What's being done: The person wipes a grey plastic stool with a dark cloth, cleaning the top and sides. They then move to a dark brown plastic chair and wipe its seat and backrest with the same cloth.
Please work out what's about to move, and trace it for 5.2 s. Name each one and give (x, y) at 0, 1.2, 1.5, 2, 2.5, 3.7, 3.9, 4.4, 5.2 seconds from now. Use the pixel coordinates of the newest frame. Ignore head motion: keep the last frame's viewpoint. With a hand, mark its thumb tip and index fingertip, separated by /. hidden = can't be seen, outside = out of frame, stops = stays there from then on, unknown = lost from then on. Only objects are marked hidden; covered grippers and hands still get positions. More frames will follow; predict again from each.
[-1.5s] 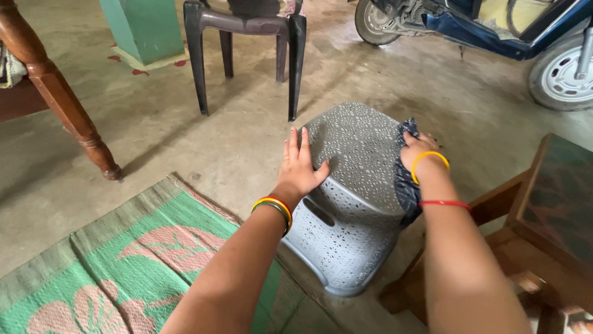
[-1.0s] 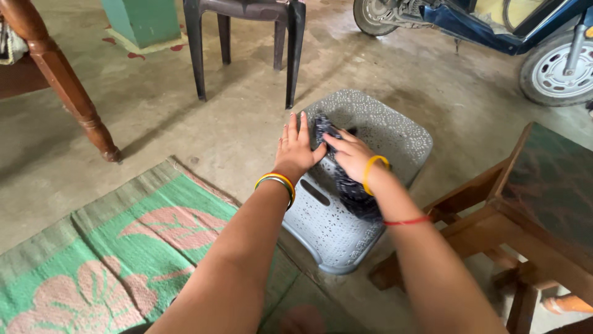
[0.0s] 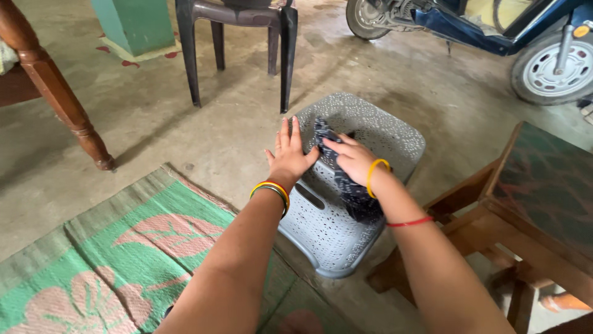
dark patterned cloth: (347, 174) (398, 166) (352, 146) (352, 190) (343, 165) (199, 80) (194, 93) (300, 88) (296, 97)
left hand: (318, 151)/(294, 118) (320, 152)/(298, 120) (319, 153)/(294, 120) (327, 170)/(310, 124) (343, 142)/(339, 134) (127, 167)/(126, 114) (54, 165)/(63, 109) (231, 102)/(204, 63) (241, 42)/(223, 25)
right hand: (341, 157)/(327, 142) (400, 142)/(393, 133) (345, 127)/(343, 114) (349, 162)/(332, 159) (364, 103)/(359, 90) (174, 68)/(176, 61) (170, 76)/(169, 80) (282, 79)/(256, 64) (291, 92)/(275, 82)

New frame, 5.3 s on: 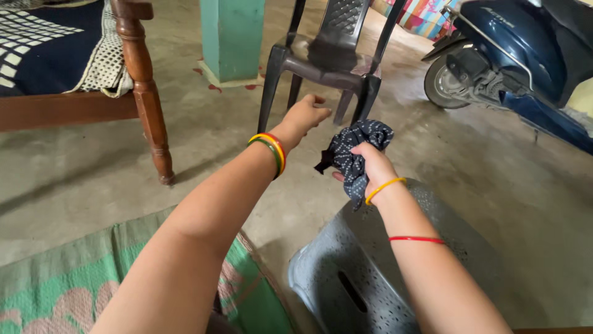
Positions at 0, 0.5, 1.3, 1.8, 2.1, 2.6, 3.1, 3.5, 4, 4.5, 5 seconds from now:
dark patterned cloth: (354, 156) (332, 134) (343, 178) (370, 179) (374, 182) (381, 163) (361, 140) (368, 154) (363, 126) (311, 142) (306, 143)
dark brown plastic chair: (327, 58) (327, 58) (327, 58) (327, 58) (327, 58) (327, 58) (327, 58) (337, 80) (323, 97) (291, 139) (303, 145)
left hand: (330, 112)/(323, 102) (301, 115)/(299, 107) (333, 142)/(328, 135) (357, 151)/(352, 145) (369, 156)/(364, 150) (328, 132)/(325, 131) (334, 114)/(325, 115) (330, 101)/(325, 107) (323, 125)/(315, 137) (287, 171)/(286, 179) (272, 130)/(270, 119)
right hand: (353, 149)/(345, 139) (330, 132)/(326, 129) (349, 182)/(353, 158) (378, 188)/(375, 167) (386, 191)/(381, 175) (387, 172)/(394, 159) (363, 142)/(370, 135) (368, 156)/(376, 148) (365, 129)/(375, 121) (319, 142)/(325, 119) (305, 148)/(310, 134)

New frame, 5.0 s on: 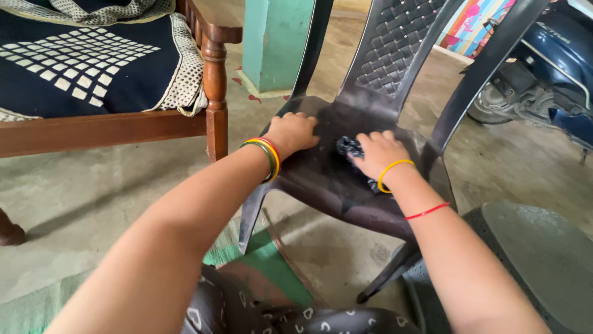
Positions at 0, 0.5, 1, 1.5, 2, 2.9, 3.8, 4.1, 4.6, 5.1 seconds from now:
dark patterned cloth: (354, 154) (316, 120) (322, 122) (383, 136) (384, 132) (323, 106) (316, 148) (380, 139) (352, 144) (315, 146)
left hand: (317, 139)/(311, 125) (301, 133)/(293, 117) (295, 132)/(292, 118) (291, 129)/(287, 122) (291, 130)/(288, 121) (295, 131)/(289, 115) (295, 115)/(283, 100) (289, 122)/(283, 119) (284, 116)/(279, 118) (286, 108)/(276, 102)
right hand: (354, 161)/(359, 143) (320, 130)/(321, 115) (325, 133)/(316, 117) (374, 133)/(378, 121) (379, 132)/(382, 117) (323, 112)/(320, 98) (298, 132)/(293, 124) (371, 139)/(368, 126) (342, 139)/(339, 121) (311, 144)/(302, 130)

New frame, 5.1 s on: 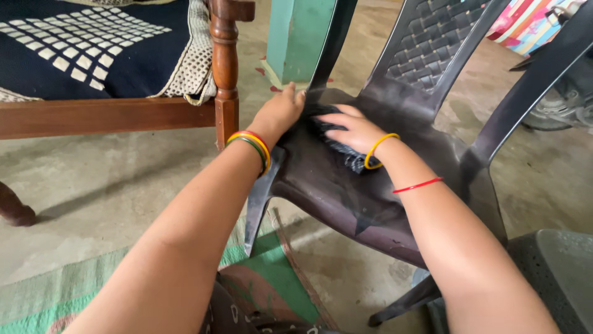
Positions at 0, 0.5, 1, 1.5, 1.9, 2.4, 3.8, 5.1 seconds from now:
dark patterned cloth: (334, 137) (332, 131) (332, 137) (364, 126) (391, 119) (414, 178) (281, 138) (345, 175)
dark brown plastic chair: (375, 167) (375, 167) (375, 167) (375, 167) (375, 167) (377, 160) (359, 155) (372, 159)
left hand: (303, 91)/(292, 83) (297, 107)/(298, 99) (305, 121)/(309, 107) (340, 126)/(338, 116) (335, 123)/(337, 114) (328, 113)/(327, 113) (239, 144)/(256, 132) (316, 146)/(310, 128)
right hand: (329, 135)/(319, 118) (329, 135)/(320, 116) (327, 139)/(321, 118) (365, 132)/(363, 108) (388, 120)/(384, 99) (422, 189)/(414, 165) (276, 164)/(278, 158) (347, 180)/(340, 154)

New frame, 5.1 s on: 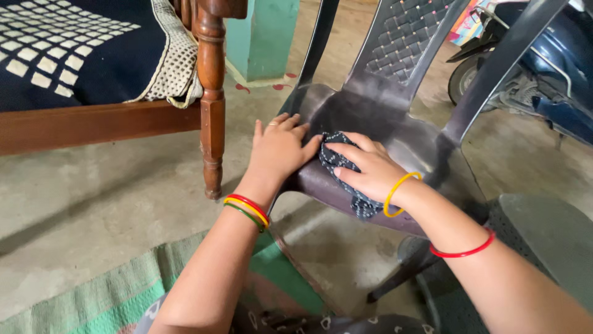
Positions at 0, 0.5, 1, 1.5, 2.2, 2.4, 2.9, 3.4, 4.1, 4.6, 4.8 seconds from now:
dark patterned cloth: (343, 167) (376, 123) (384, 181) (376, 173) (397, 238) (387, 184) (355, 212) (384, 174) (356, 224) (355, 198) (337, 236)
dark brown plastic chair: (375, 148) (369, 143) (369, 143) (371, 140) (370, 126) (350, 103) (334, 94) stops
left hand: (315, 141)/(306, 124) (292, 124)/(297, 123) (285, 125)/(290, 121) (336, 158)/(336, 149) (373, 201)/(397, 160) (347, 164)/(367, 124) (352, 204)/(343, 177) (351, 172)/(362, 182) (345, 167)/(337, 166) (339, 167)/(331, 166) (339, 170)/(331, 170)
right hand: (346, 172)/(336, 148) (363, 123)/(369, 104) (384, 195)/(372, 168) (344, 201)/(349, 175) (405, 227)/(411, 216) (388, 181)/(398, 164) (372, 204)/(373, 190) (392, 181)/(405, 155) (368, 214)/(361, 200) (351, 212)/(350, 196) (348, 234)/(341, 221)

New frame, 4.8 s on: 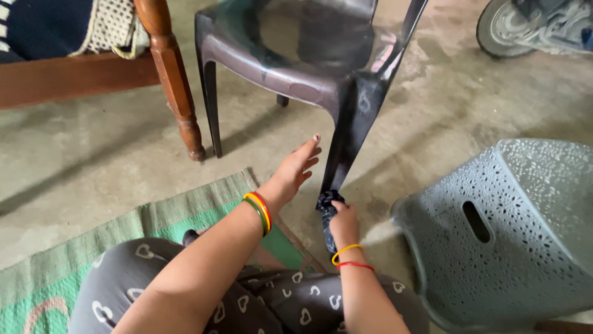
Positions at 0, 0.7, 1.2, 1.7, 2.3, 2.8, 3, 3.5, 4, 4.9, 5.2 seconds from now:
dark patterned cloth: (328, 213) (341, 189) (323, 214) (338, 95) (229, 63) (279, 106) (218, 66) (358, 112) (316, 92) (393, 93) (260, 61)
left hand: (314, 139)/(315, 141) (318, 155)/(318, 157) (312, 162)/(312, 162) (270, 120)/(279, 115) (213, 116)/(229, 113) (209, 119)/(227, 115) (218, 124)/(235, 123) (215, 119)/(235, 113) (213, 123)/(233, 119) (210, 122)/(231, 116) (216, 123)/(233, 120)
right hand: (340, 212)/(333, 198) (335, 202)/(337, 188) (331, 203)/(331, 197) (336, 133)/(336, 93) (248, 77)/(218, 65) (307, 119)/(275, 106) (244, 83)/(212, 65) (383, 111)/(360, 88) (336, 102)/(315, 73) (373, 79)/(385, 66) (255, 75)/(261, 46)

